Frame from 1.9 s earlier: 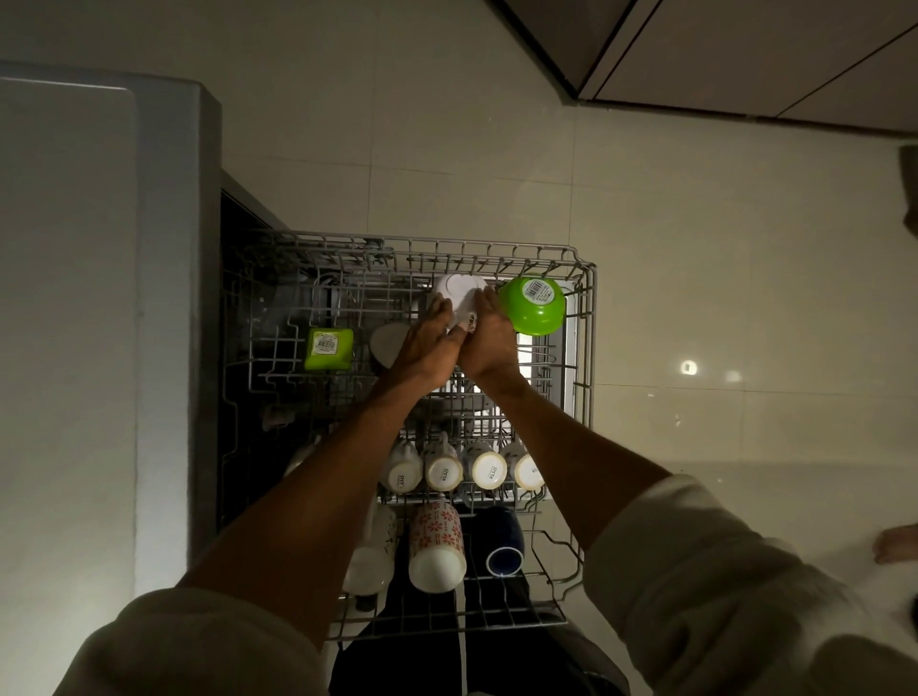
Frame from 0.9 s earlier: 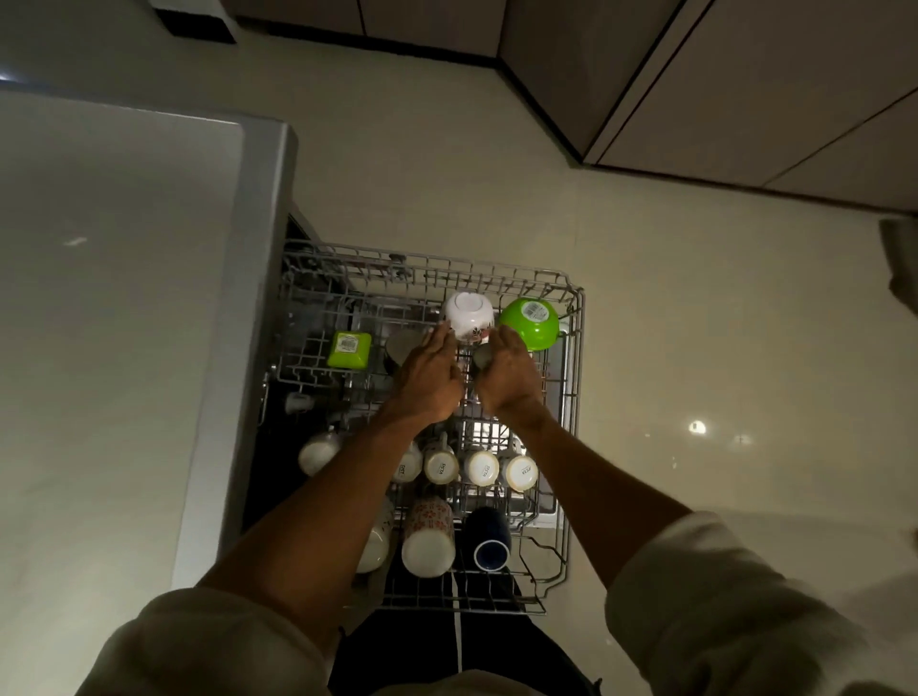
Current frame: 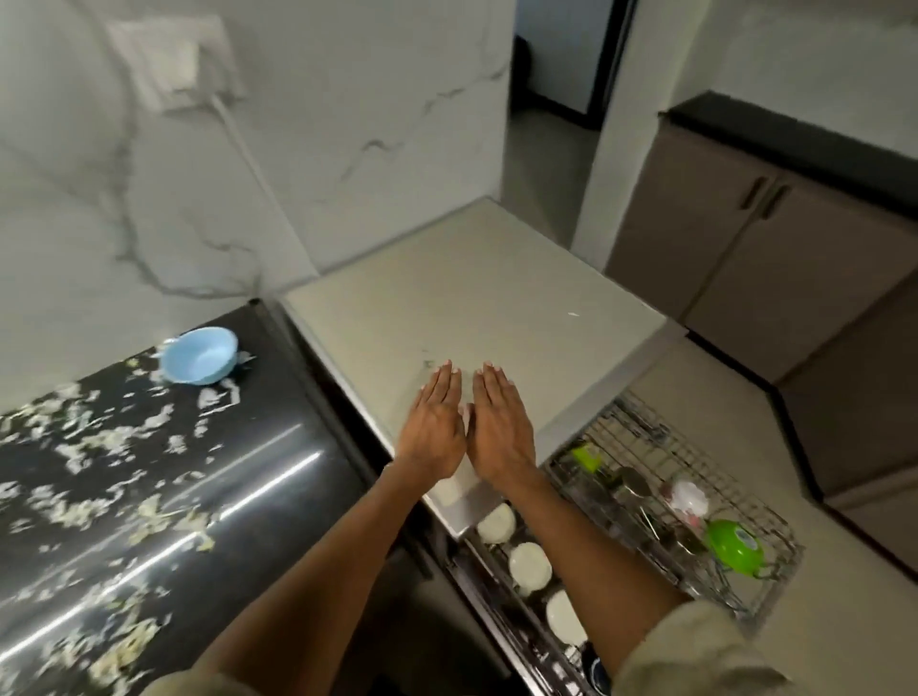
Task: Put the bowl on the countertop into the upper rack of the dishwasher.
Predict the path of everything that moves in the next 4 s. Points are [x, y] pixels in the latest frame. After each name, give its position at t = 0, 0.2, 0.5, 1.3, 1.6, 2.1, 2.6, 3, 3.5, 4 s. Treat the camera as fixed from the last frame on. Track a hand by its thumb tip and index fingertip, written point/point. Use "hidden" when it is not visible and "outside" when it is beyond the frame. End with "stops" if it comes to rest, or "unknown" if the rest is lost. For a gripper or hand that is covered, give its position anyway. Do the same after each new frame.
light blue bowl: [199, 356] [199, 356] [199, 356] [199, 356] [183, 364] [187, 386] [316, 451] [470, 484] [645, 523] [675, 496]
left hand: [456, 402]/[451, 365] [337, 423]/[331, 379] [183, 467]/[165, 425] [149, 423]/[125, 397] [160, 415]/[135, 384] [186, 426]/[138, 377] [308, 493]/[283, 425] [461, 526]/[457, 448] [671, 558]/[648, 493] [687, 516]/[671, 470]
right hand: [471, 400]/[482, 366] [356, 409]/[370, 373] [216, 443]/[224, 399] [194, 398]/[179, 380] [199, 389]/[177, 385] [181, 379]/[171, 374] [330, 444]/[330, 419] [473, 517]/[488, 461] [632, 571]/[675, 503] [661, 516]/[700, 491]

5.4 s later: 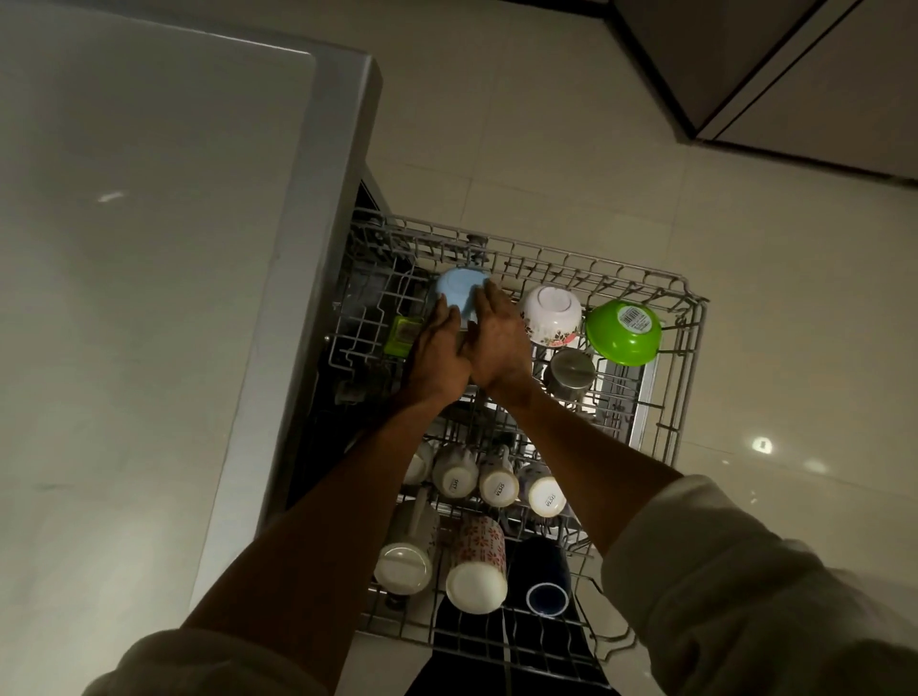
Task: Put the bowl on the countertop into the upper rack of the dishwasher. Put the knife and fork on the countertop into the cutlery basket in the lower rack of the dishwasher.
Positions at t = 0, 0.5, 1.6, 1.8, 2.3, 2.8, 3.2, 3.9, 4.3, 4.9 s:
left hand: [464, 339]/[455, 298] [471, 382]/[450, 322] outside outside outside outside outside outside outside [739, 612]/[672, 569]
right hand: [462, 329]/[484, 291] [469, 377]/[480, 314] outside outside outside outside outside outside outside [737, 541]/[689, 499]

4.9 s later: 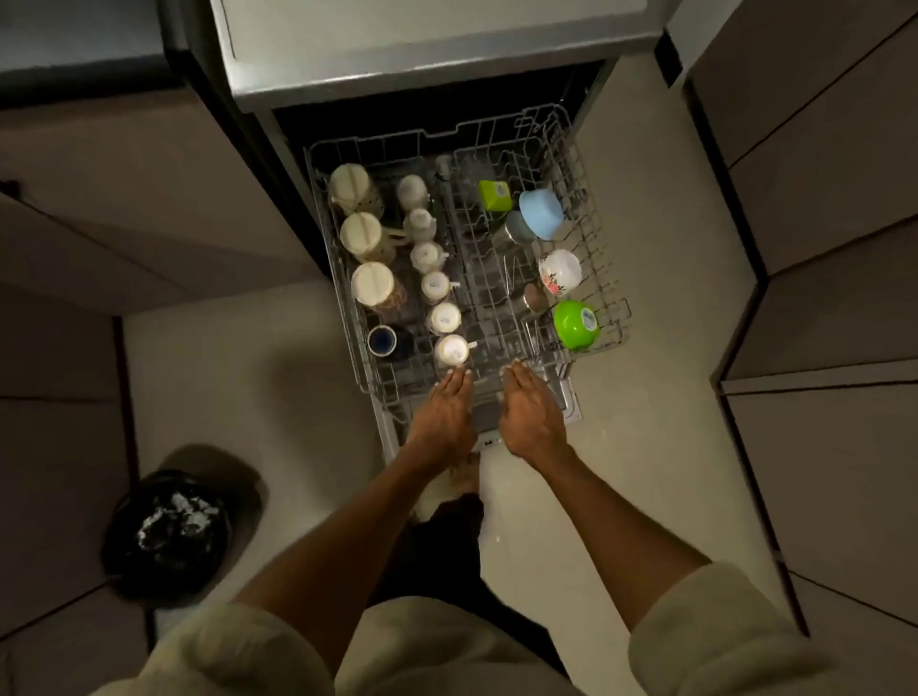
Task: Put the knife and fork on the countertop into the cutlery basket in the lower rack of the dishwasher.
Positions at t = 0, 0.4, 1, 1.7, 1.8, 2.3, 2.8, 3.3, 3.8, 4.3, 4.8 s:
upper dishwasher wire rack: [466, 261] [466, 261] [466, 258] [450, 218] [449, 204] [430, 148] [424, 122] [428, 120] [427, 120] [430, 127] [432, 153]
left hand: [465, 416]/[466, 369] [477, 420]/[470, 375] [502, 427]/[467, 380] [469, 364]/[443, 311] [467, 348]/[444, 295] [455, 296]/[429, 232] [435, 242]/[409, 178] [432, 239]/[411, 175] [441, 214]/[408, 146] [432, 219]/[410, 156] [418, 233]/[386, 177]
right hand: [506, 394]/[512, 363] [528, 389]/[521, 365] [551, 378]/[536, 378] [537, 330]/[519, 321] [534, 310]/[515, 300] [508, 243]/[491, 228] [482, 178]/[477, 175] [487, 217]/[507, 170] [488, 205]/[502, 141] [486, 205]/[499, 143] [430, 224]/[432, 157]

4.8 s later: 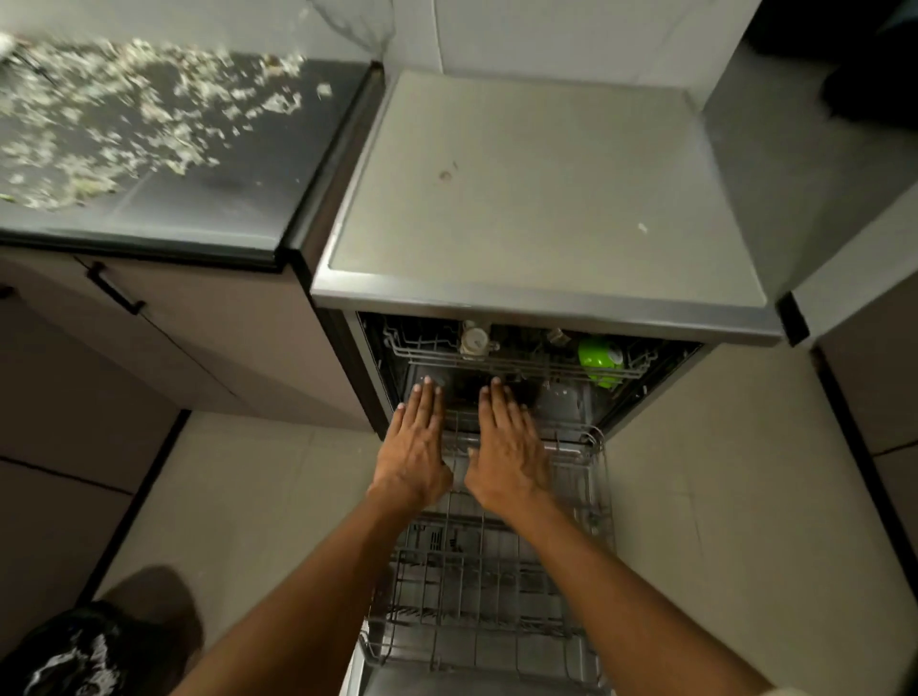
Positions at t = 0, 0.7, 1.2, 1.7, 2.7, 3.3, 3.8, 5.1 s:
left hand: [449, 451]/[433, 382] [103, 442]/[78, 320] outside outside outside outside outside outside
right hand: [463, 447]/[488, 377] [148, 416]/[169, 297] outside outside outside outside outside outside

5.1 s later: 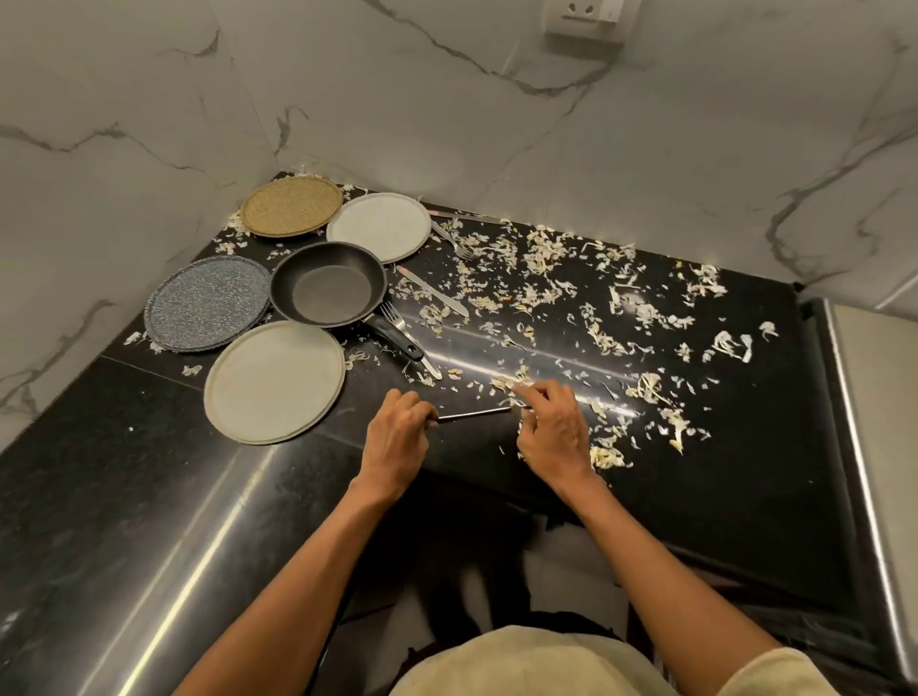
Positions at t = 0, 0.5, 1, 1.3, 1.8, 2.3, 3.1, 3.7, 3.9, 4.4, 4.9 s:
steel table knife: [475, 413] [535, 469] [647, 657] outside outside outside outside outside outside outside outside
left hand: [426, 425]/[430, 425] [480, 491]/[493, 489] outside/[615, 694] outside outside outside outside outside outside outside outside
right hand: [533, 419]/[517, 395] [599, 491]/[597, 489] [719, 682]/[715, 676] outside outside outside outside outside outside outside outside

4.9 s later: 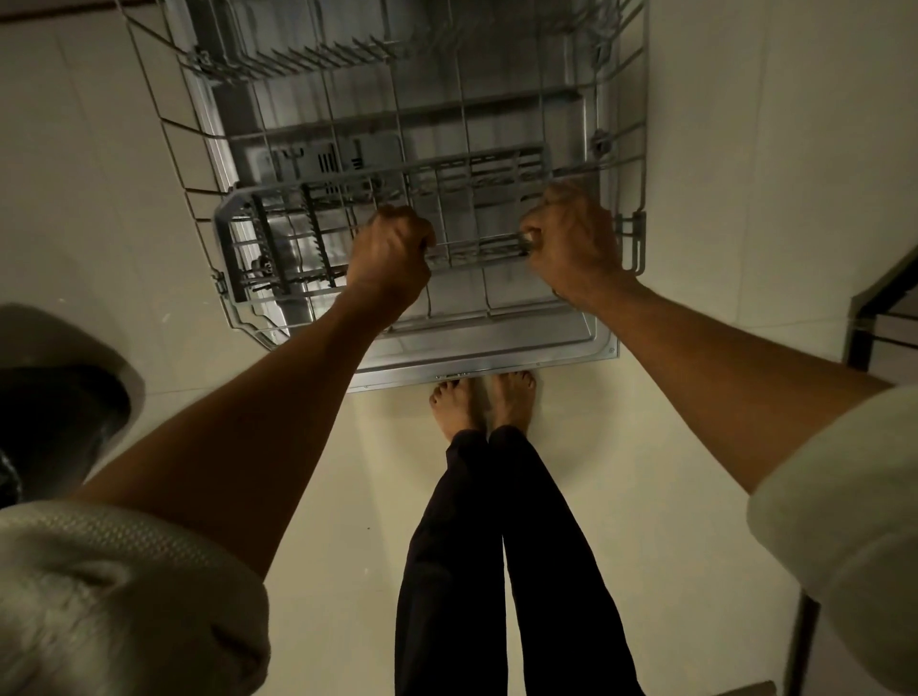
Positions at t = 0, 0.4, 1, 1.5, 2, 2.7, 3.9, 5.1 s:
steel table knife: [476, 245] [473, 247] [473, 249] [460, 262] hidden hidden hidden hidden
left hand: [411, 253]/[424, 245] [414, 258]/[423, 250] [413, 261]/[422, 247] [398, 277]/[405, 194] unknown
right hand: [538, 251]/[531, 241] [541, 260]/[527, 254] [533, 254]/[528, 245] [504, 252]/[497, 183] unknown

